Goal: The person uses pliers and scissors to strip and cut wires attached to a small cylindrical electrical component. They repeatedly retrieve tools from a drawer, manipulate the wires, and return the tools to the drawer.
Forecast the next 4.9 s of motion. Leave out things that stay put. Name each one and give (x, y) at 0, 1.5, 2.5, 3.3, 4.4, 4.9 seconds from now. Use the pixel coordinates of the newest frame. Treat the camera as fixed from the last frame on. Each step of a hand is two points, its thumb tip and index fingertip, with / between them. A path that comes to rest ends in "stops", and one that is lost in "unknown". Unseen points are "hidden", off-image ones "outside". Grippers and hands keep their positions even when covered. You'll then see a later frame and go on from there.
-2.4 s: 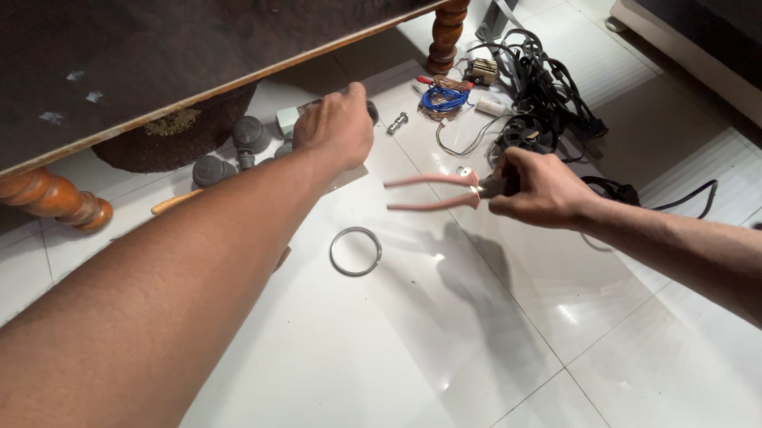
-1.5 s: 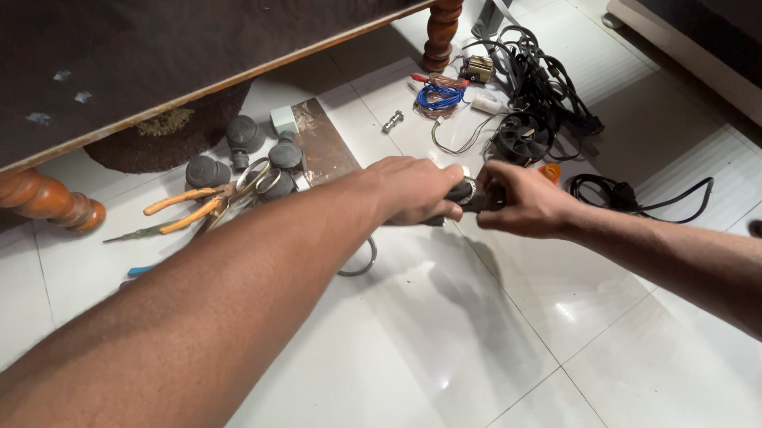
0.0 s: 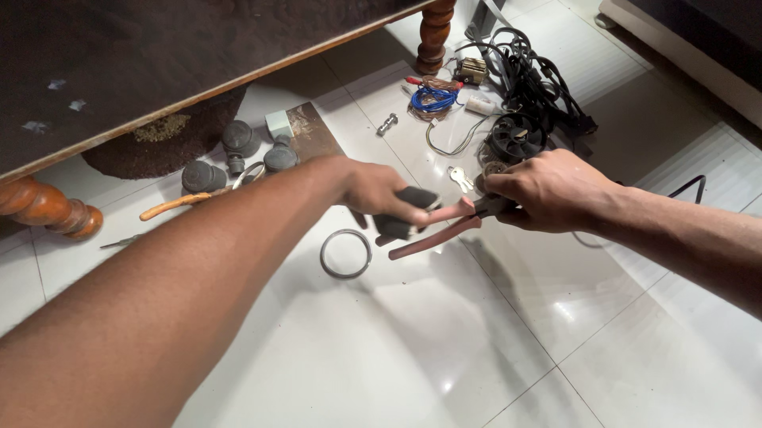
pink-handled pliers: (467, 214) (438, 206) (452, 192) (440, 149) (465, 61) outside
dark gray cleaning cloth: (405, 210) (413, 191) hidden (394, 164) (462, 136) (541, 0)
left hand: (426, 223)/(407, 229) (423, 215)/(406, 185) (404, 226)/(396, 178) (413, 200)/(376, 174) (488, 140)/(461, 136) (575, 25)/outside
right hand: (496, 216)/(500, 197) (468, 227)/(478, 221) (481, 210)/(493, 198) (475, 158)/(488, 136) (455, 82)/(475, 95) outside

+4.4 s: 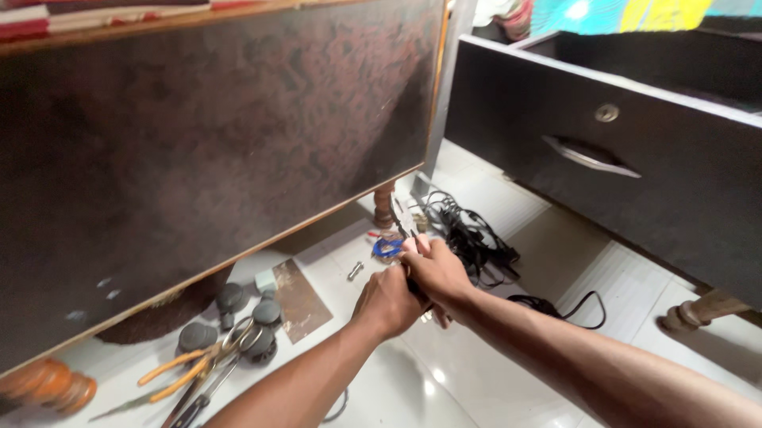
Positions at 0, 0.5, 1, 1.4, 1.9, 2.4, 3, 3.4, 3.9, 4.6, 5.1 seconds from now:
pink-handled pliers: (411, 235) (464, 153) (581, 4) (628, 24) (605, 67) (599, 58) (598, 72) (582, 85) (568, 93) (567, 96) (571, 98)
dark gray cleaning cloth: (414, 289) (447, 211) (519, 98) outside (583, 5) (575, 19) (574, 20) (577, 34) stops
left hand: (432, 292)/(415, 288) (468, 226)/(454, 196) (515, 108)/(510, 72) (584, 2)/outside (571, 33)/(561, 30) (574, 20)/(565, 17) (574, 19)/(567, 19) (576, 35)/(563, 33) (577, 41)/(560, 43) stops
right hand: (405, 252)/(422, 255) (448, 173)/(472, 172) (569, 48)/(588, 24) (607, 61)/(617, 58) (580, 92)/(595, 114) (576, 87)/(576, 113) (577, 100)/(587, 100) (562, 118)/(571, 112) (552, 118)/(557, 116) stops

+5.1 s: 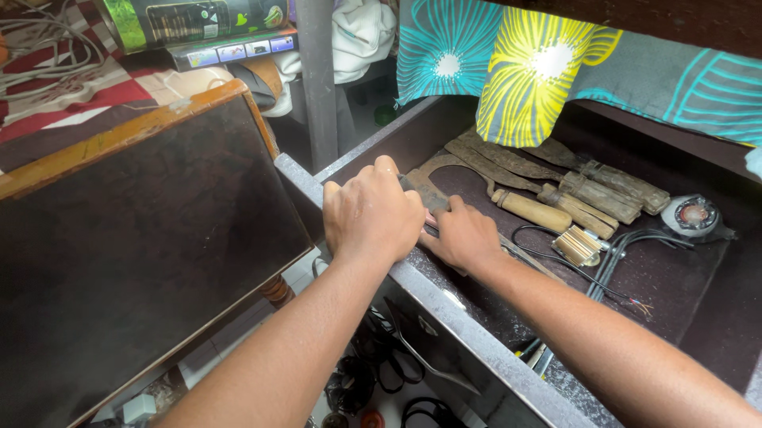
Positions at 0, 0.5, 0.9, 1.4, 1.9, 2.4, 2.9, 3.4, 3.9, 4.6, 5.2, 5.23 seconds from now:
pink-handled pliers: (430, 224) (433, 246) (433, 246) hidden hidden hidden hidden hidden hidden hidden hidden hidden
dark gray cleaning cloth: (408, 185) (407, 185) (393, 168) (386, 233) outside outside outside outside outside outside outside outside
left hand: (406, 193)/(390, 189) (404, 187)/(390, 175) (399, 173)/(385, 168) (373, 270)/(356, 247) outside outside outside outside outside outside outside outside
right hand: (416, 235)/(436, 216) (418, 223)/(435, 192) (396, 197)/(410, 184) (408, 218)/(378, 198) (366, 293)/(385, 243) (323, 352)/(335, 330) outside outside outside outside outside outside

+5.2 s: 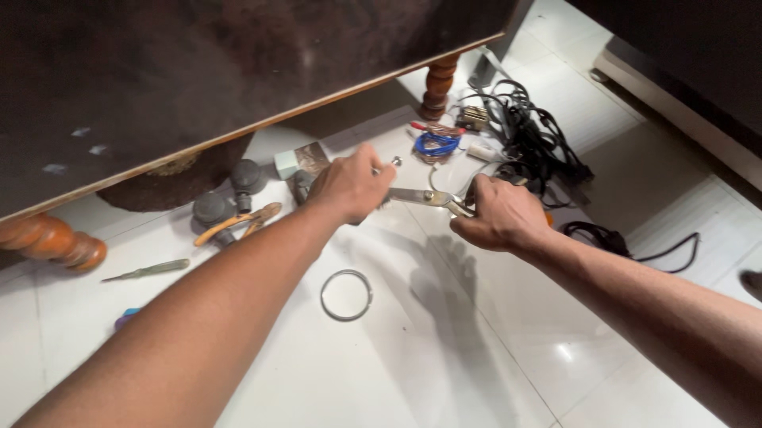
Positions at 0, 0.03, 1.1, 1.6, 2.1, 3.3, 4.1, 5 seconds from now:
dark gray cleaning cloth: (361, 218) (364, 213) (441, 212) (436, 219) (445, 224) (382, 223) (404, 205) (372, 214)
brass-handled metal scissors: (433, 199) (434, 197) (457, 209) (450, 217) (451, 230) (411, 201) (422, 206) (444, 209)
left hand: (391, 170)/(375, 169) (389, 162)/(373, 162) (468, 231)/(434, 216) (456, 254)/(430, 226) (441, 229)/(444, 220) (421, 230)/(388, 233) (392, 223)/(387, 197) (404, 224)/(377, 234)
right hand: (462, 222)/(480, 200) (462, 222)/(482, 201) (471, 225)/(474, 190) (472, 237)/(460, 203) (463, 246)/(458, 247) (443, 222)/(457, 179) (455, 267)/(452, 190) (497, 230)/(487, 173)

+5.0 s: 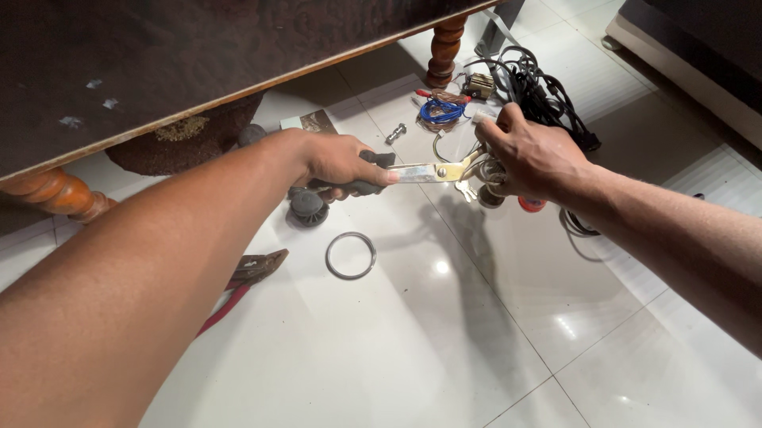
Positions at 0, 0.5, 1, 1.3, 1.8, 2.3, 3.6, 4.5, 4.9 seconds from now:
dark gray cleaning cloth: (369, 171) (365, 118) (350, 78) (319, 76) (387, 121) (394, 191) (390, 160) (345, 138) (433, 129)
brass-handled metal scissors: (443, 172) (427, 169) (404, 154) (417, 157) (395, 145) (374, 213) (416, 163) (443, 147) (443, 147)
left hand: (400, 180)/(374, 193) (381, 103)/(361, 129) (368, 71)/(348, 95) (337, 65)/(319, 92) (412, 145)/(394, 147) (378, 222)/(372, 210) (354, 166)/(379, 155) (368, 125)/(347, 150) (413, 148)/(409, 111)
right hand: (494, 190)/(485, 132) (456, 228)/(479, 183) (417, 213)/(447, 186) (444, 209)/(475, 173) (376, 228)/(407, 166) (418, 215)/(411, 177) (417, 176)/(445, 163) (451, 167)/(475, 180) (453, 129)/(466, 179)

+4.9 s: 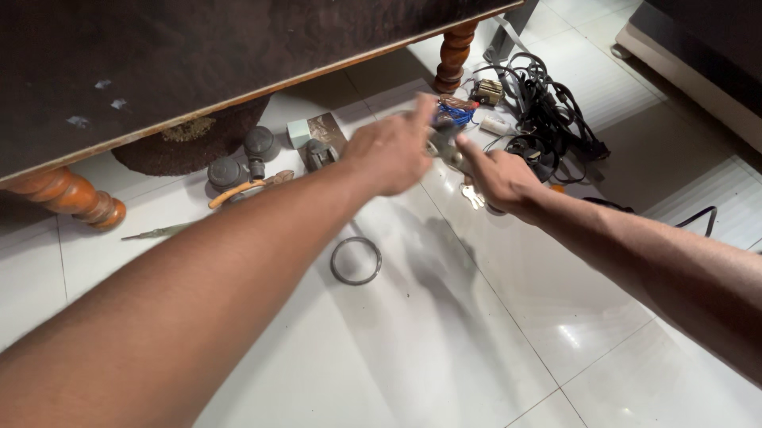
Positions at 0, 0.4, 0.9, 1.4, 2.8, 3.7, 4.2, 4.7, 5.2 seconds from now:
dark gray cleaning cloth: (441, 138) (427, 161) (400, 159) (395, 170) (390, 144) (402, 122) (424, 201) (414, 136) (409, 143)
brass-handled metal scissors: (450, 156) (452, 173) (425, 173) (421, 184) (445, 163) (434, 166) (456, 206) (443, 178) (447, 185)
left hand: (420, 157)/(417, 119) (401, 163)/(427, 123) (370, 170)/(379, 146) (398, 185)/(358, 160) (382, 152)/(369, 140) (404, 123)/(382, 108) (383, 180)/(389, 188) (392, 146)/(399, 136) (408, 160)/(406, 147)
right hand: (461, 138)/(472, 189) (441, 146)/(461, 192) (427, 190)/(444, 201) (423, 199)/(447, 199) (449, 190)/(480, 188) (429, 184)/(447, 196) (449, 218)/(477, 216) (445, 209)/(467, 185) (442, 204)/(473, 194)

